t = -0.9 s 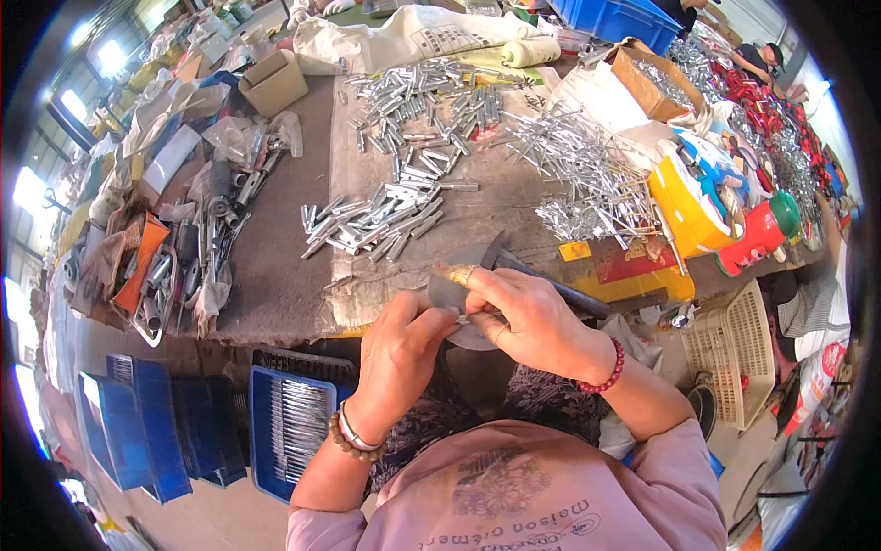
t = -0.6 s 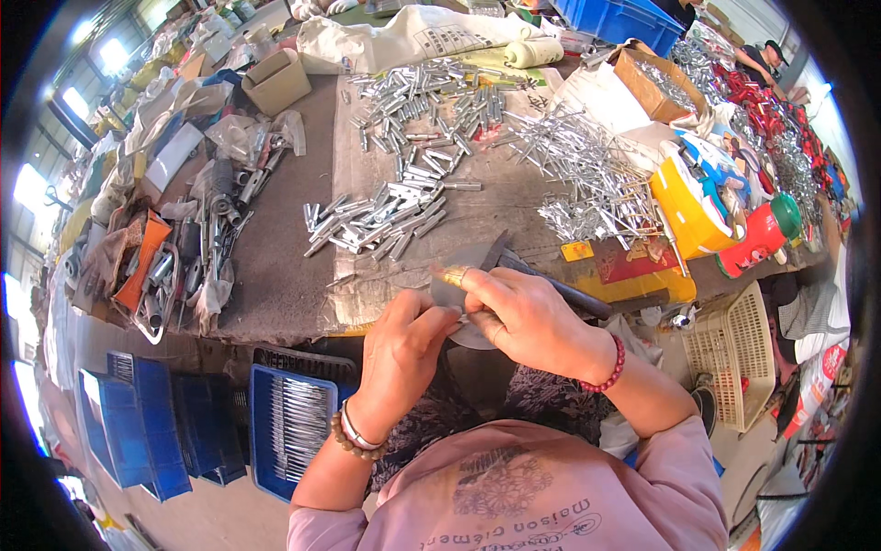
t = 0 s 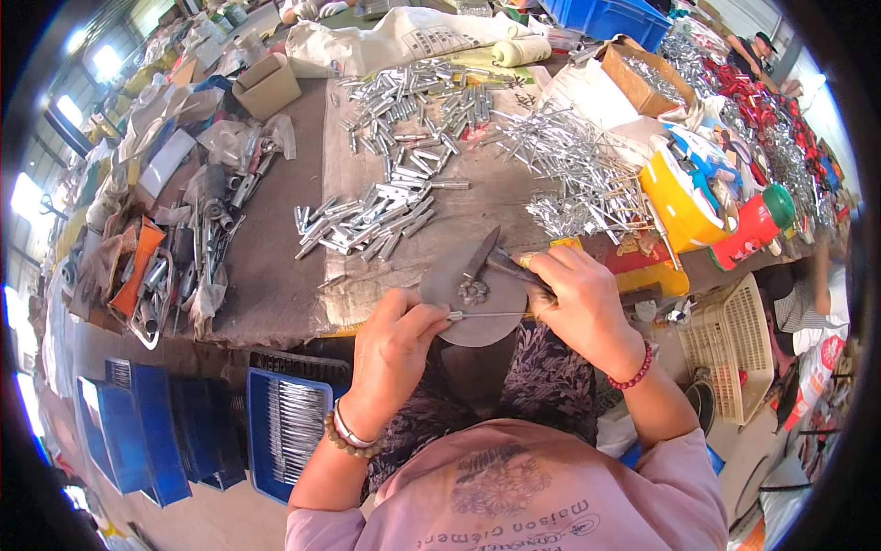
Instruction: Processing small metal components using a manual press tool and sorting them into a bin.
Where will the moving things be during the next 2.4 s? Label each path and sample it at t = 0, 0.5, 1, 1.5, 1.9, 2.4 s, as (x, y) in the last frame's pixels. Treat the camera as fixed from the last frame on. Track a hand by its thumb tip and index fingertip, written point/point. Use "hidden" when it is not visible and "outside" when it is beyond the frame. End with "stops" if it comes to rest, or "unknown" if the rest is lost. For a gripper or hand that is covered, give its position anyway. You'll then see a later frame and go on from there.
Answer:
hammer with dark handle: (520, 273) (509, 308) (507, 324) (503, 273) (507, 300) (529, 280)
small metal tube with thin rod: (461, 315) (457, 314) (458, 312) (459, 314) (459, 310) (481, 305)
left hand: (441, 326)/(442, 312) (436, 326)/(438, 311) (439, 326)/(438, 310) (438, 325)/(436, 311) (442, 325)/(440, 308) (459, 318)/(452, 315)
right hand: (539, 289)/(523, 254) (534, 330)/(501, 306) (525, 347)/(487, 318) (522, 292)/(500, 261) (538, 330)/(499, 300) (544, 296)/(527, 266)

